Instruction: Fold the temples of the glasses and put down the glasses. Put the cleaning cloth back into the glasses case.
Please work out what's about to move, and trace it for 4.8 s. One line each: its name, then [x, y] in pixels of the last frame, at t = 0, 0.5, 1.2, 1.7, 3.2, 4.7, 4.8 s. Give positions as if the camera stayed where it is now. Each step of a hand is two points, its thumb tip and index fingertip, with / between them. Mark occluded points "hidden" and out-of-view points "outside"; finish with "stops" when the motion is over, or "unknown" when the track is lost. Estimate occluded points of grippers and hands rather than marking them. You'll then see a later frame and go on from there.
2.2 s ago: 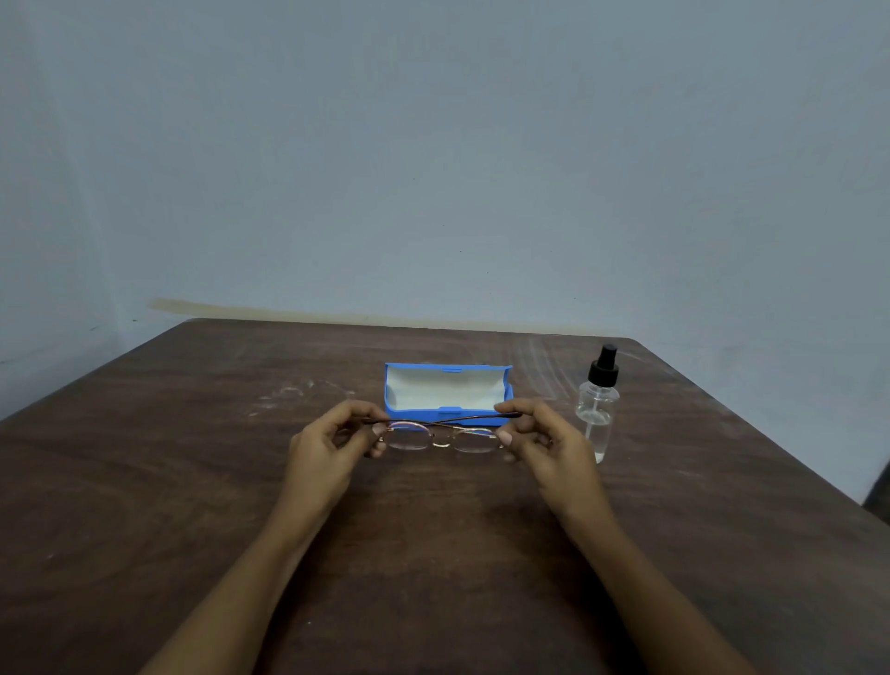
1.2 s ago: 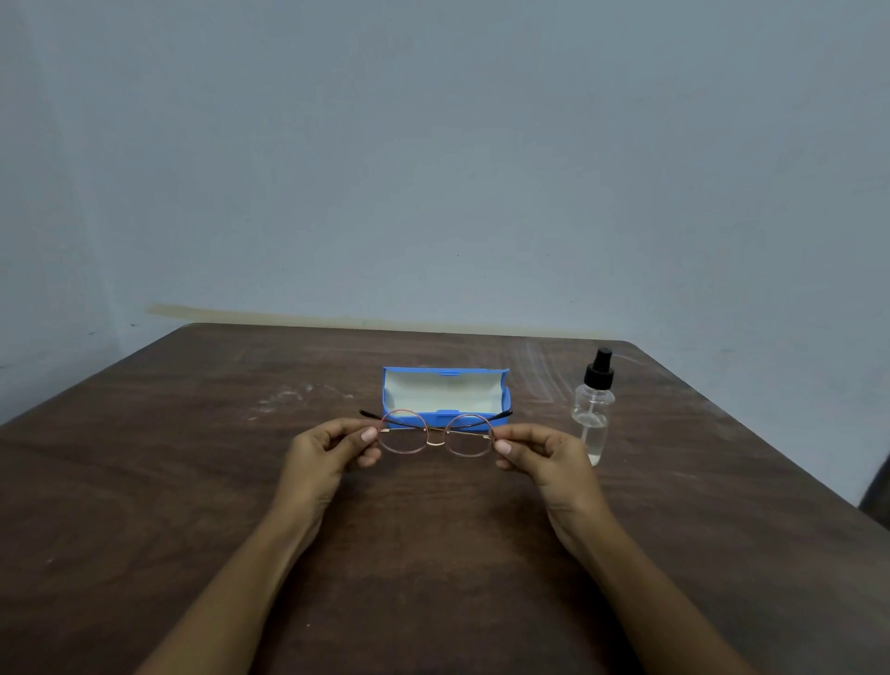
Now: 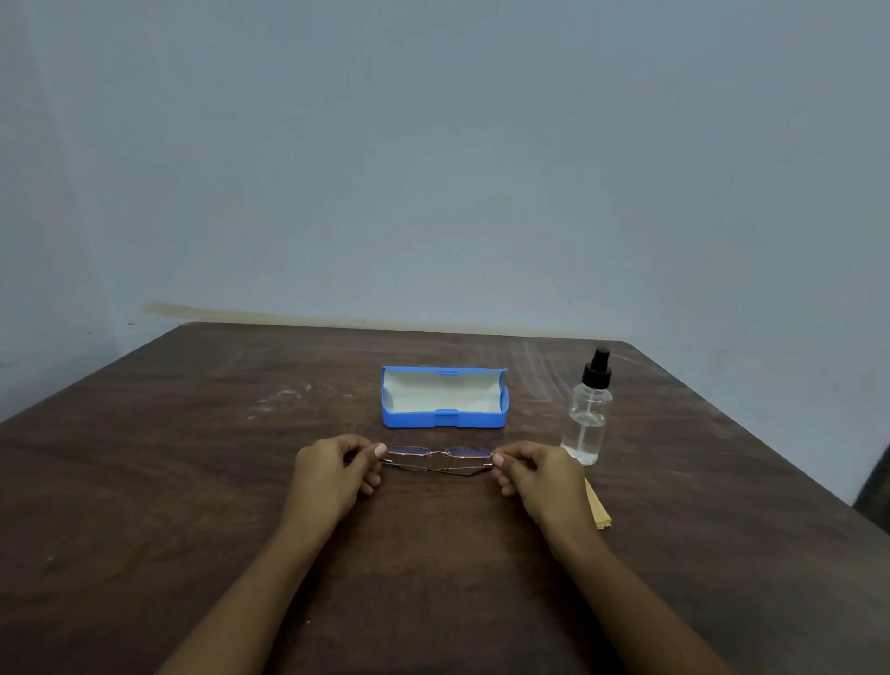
yellow cleaning cloth: [597, 505] [597, 505] [597, 505] [597, 505] [606, 471] [467, 405] [458, 399]
left hand: [381, 440]/[386, 456] [379, 440]/[384, 455] [398, 434]/[400, 425] [542, 505]/[561, 482] [587, 426]/[589, 442] [407, 383]/[402, 386] [400, 383]/[394, 387]
right hand: [498, 450]/[487, 453] [499, 453]/[491, 450] [510, 439]/[494, 429] [591, 450]/[563, 446] [585, 474]/[576, 447] [514, 399]/[525, 384] [509, 392]/[519, 379]

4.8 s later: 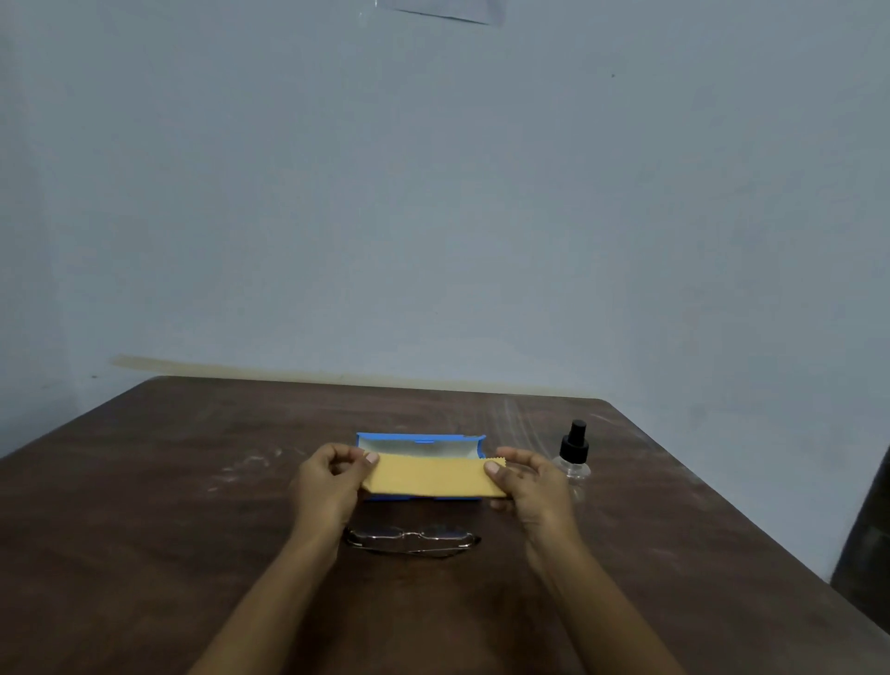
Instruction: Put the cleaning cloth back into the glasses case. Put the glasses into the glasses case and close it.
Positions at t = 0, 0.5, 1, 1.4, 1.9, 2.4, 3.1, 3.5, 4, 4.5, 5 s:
thin metal-framed glasses: [412, 541] [412, 541] [412, 541] [412, 541] [412, 541] [412, 541] [412, 541] [412, 541] [410, 542] [411, 546] [419, 511]
yellow cleaning cloth: [432, 476] [414, 468] [414, 459] [417, 468] [417, 472] stops
left hand: [374, 455]/[367, 460] [366, 449]/[357, 448] [366, 448]/[367, 444] [373, 446]/[374, 443] [377, 449]/[376, 450] [380, 465]/[373, 466] [359, 463]/[352, 468] [350, 487]/[350, 502] [343, 538]/[343, 541] [348, 537]/[349, 544] [360, 522]/[361, 534]
right hand: [486, 466]/[496, 452] [467, 461]/[463, 456] [470, 449]/[462, 435] [474, 452]/[462, 439] [470, 459]/[455, 451] [473, 461]/[448, 452] [480, 473]/[461, 456] [491, 502]/[474, 491] [469, 535]/[472, 538] [469, 536]/[475, 541] [476, 516]/[481, 506]

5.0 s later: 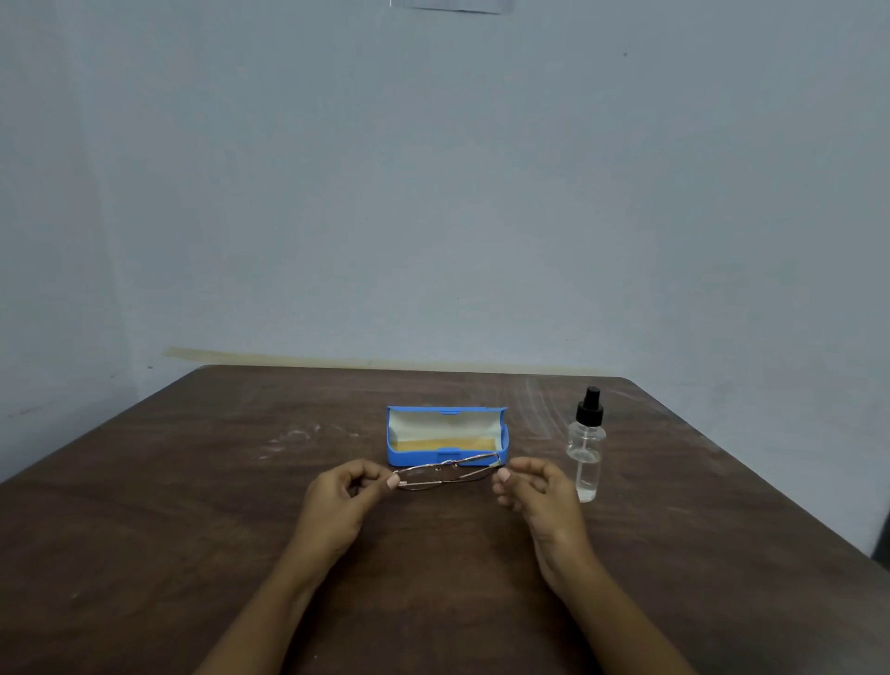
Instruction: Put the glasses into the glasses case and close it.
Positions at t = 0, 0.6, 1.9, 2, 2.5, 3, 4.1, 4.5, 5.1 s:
thin metal-framed glasses: [446, 469] [456, 458] [447, 497] [448, 494] [444, 489] [444, 468] [441, 427] stops
left hand: [395, 477]/[396, 486] [404, 471]/[405, 479] [396, 458]/[417, 444] [398, 459]/[419, 446] [402, 464]/[410, 449] [389, 460]/[390, 460] [388, 428]/[393, 420] [391, 423]/[393, 414] [395, 414]/[391, 406]
right hand: [499, 473]/[503, 465] [443, 465]/[442, 479] [453, 518]/[448, 519] [453, 518]/[447, 519] [444, 485]/[455, 503] [459, 473]/[452, 469] [498, 441]/[480, 418] [493, 432]/[489, 411] [490, 420]/[507, 397]

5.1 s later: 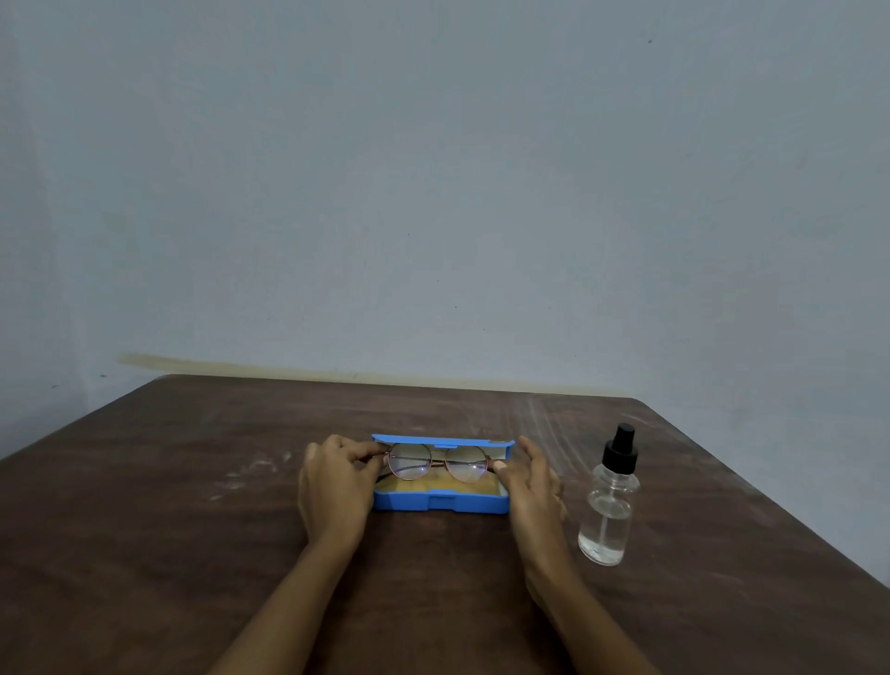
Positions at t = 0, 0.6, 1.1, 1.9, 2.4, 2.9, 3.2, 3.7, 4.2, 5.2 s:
left hand: [379, 447]/[375, 436] [383, 444]/[380, 436] [383, 453]/[382, 440] [385, 457]/[384, 444] [385, 458]/[381, 444] [367, 455]/[378, 451] [364, 429]/[368, 411] [385, 434]/[390, 441] [402, 461]/[396, 432] [422, 475]/[408, 460]
right hand: [496, 460]/[516, 430] [496, 460]/[516, 433] [501, 464]/[523, 433] [496, 478]/[522, 430] [491, 481]/[517, 428] [497, 484]/[502, 442] [502, 461]/[514, 426] [508, 451]/[491, 447] [494, 472]/[477, 449] [478, 485]/[477, 460]

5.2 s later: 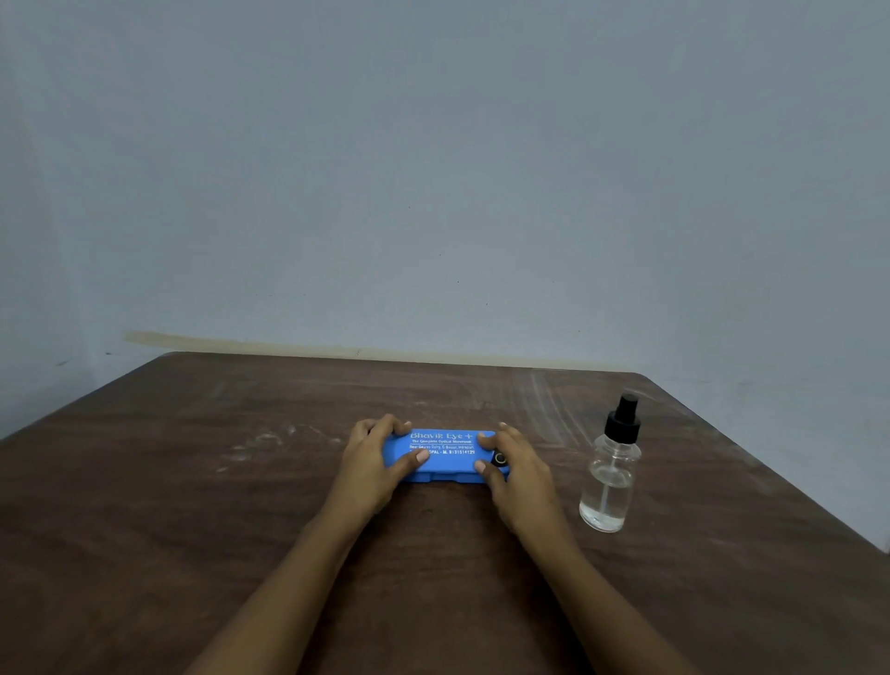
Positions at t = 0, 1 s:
blue glasses case: [445, 455] [452, 477]
left hand: [426, 446]/[411, 432] [416, 473]/[366, 428]
right hand: [480, 455]/[479, 432] [527, 486]/[526, 441]

